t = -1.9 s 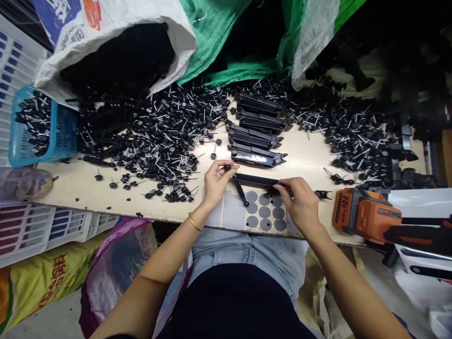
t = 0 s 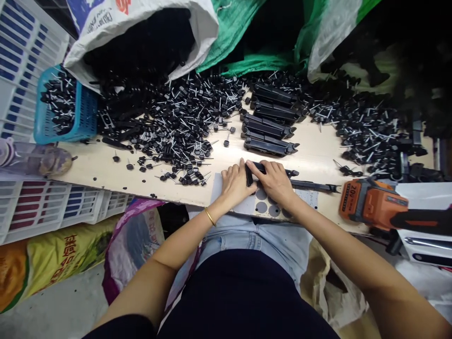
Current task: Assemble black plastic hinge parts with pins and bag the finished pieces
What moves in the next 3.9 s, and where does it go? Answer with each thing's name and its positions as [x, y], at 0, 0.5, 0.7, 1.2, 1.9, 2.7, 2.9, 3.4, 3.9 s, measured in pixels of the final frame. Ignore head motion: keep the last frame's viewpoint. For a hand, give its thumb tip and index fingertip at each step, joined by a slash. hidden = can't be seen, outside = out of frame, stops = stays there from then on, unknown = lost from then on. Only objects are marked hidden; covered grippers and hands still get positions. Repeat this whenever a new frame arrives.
black plastic hinge assembly: [268, 173] [281, 178] [284, 177] [312, 204] [301, 209] [302, 197] [277, 198] [276, 263] [295, 199]
left hand: [255, 183]/[245, 160] [257, 174]/[266, 158] [269, 178]/[272, 172] [290, 217]/[287, 204] [284, 198]/[287, 202] [274, 216]/[273, 178] [260, 207]/[268, 189] [275, 275]/[271, 248] [289, 210]/[296, 194]
right hand: [260, 175]/[246, 163] [267, 184]/[257, 173] [303, 200]/[299, 200] [320, 177]/[309, 193] [301, 185]/[289, 200] [311, 177]/[296, 181] [301, 207]/[311, 195] [277, 270]/[277, 280] [312, 180]/[296, 170]

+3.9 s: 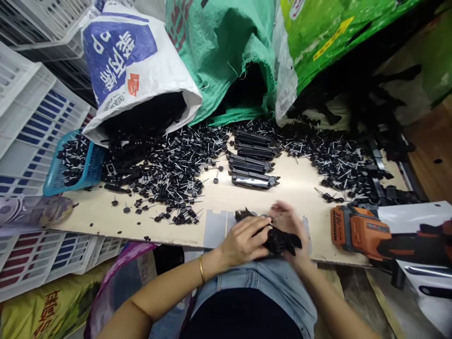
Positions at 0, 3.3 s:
orange cordless power driver: [399, 240] [314, 176]
black plastic hinge assembly: [272, 235] [255, 219]
left hand: [273, 244]/[277, 227] [274, 178]/[275, 178]
right hand: [290, 212]/[277, 202] [257, 178]/[257, 175]

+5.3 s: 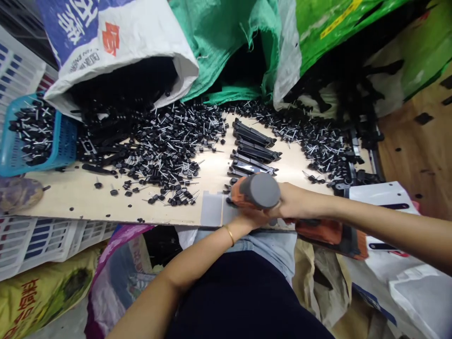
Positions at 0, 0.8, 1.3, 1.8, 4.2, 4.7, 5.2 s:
orange cordless power driver: [297, 207] [327, 137] [340, 160] [349, 184] [345, 152] [357, 148] [348, 165]
left hand: [273, 208]/[269, 193] [259, 135]/[258, 127] [259, 136]/[258, 127] [260, 156]/[264, 142] [266, 143]/[267, 129] stops
right hand: [271, 215]/[265, 205] [301, 149]/[298, 146] [309, 171]/[300, 164] [312, 190]/[304, 185] [305, 159]/[302, 152] [319, 156]/[310, 151] [317, 169]/[315, 160]

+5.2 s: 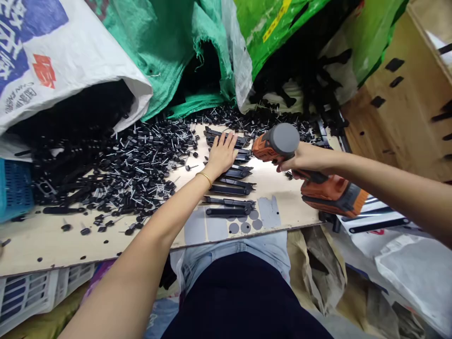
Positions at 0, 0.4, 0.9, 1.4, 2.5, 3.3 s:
orange cordless power driver: [305, 166] [359, 189] [366, 200] [362, 199] stops
black plastic hinge assembly: [229, 212] [229, 212] [229, 212] [229, 212] [207, 206] [221, 196]
bunch of black plastic hinges: [230, 168] [230, 168] [230, 168] [230, 168] [237, 181] [236, 190]
left hand: [237, 151]/[237, 135] [252, 159]/[250, 157] [252, 158]/[254, 158] [251, 159]/[255, 157] [205, 191]/[212, 194] [231, 191]/[223, 176]
right hand: [282, 172]/[279, 162] [331, 187]/[330, 177] [332, 197]/[328, 192] [332, 231]/[342, 230] [237, 166]/[240, 163] [237, 176]/[237, 167]

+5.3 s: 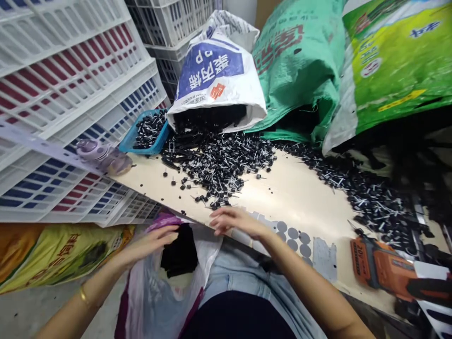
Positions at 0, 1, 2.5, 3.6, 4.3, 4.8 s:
short black plastic link: hidden hidden [274, 204] [280, 220] [283, 222] [289, 224]
black plastic channel piece: hidden hidden [295, 179] [293, 228] [295, 230] [297, 230]
left hand: [178, 233]/[180, 228] [225, 130]/[227, 123] [275, 207]/[276, 201] [282, 222]/[284, 215] [285, 225]/[288, 220] [292, 225]/[296, 219]
right hand: [216, 220]/[211, 219] [303, 129]/[301, 121] [295, 189]/[300, 183] [290, 230]/[289, 216] [290, 231]/[291, 215] [293, 233]/[298, 213]

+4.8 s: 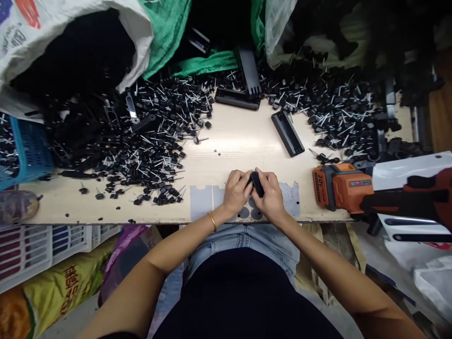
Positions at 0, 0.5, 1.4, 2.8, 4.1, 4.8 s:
short black plastic link: [248, 181] [239, 171] [223, 193] [248, 227] [255, 254] [254, 252]
black plastic channel piece: [257, 184] [255, 184] [239, 176] [244, 192] [251, 214] [251, 214]
black forked plastic arm: hidden hidden hidden [275, 161] [276, 181] [267, 180]
left hand: [251, 180]/[255, 171] [239, 174]/[245, 163] [226, 174]/[238, 160] [247, 196]/[247, 188] [241, 221]/[247, 208] [242, 221]/[246, 211]
right hand: [255, 188]/[254, 164] [298, 182]/[293, 169] [425, 59]/outside [260, 167]/[263, 175] [263, 182]/[259, 197] [254, 183]/[255, 197]

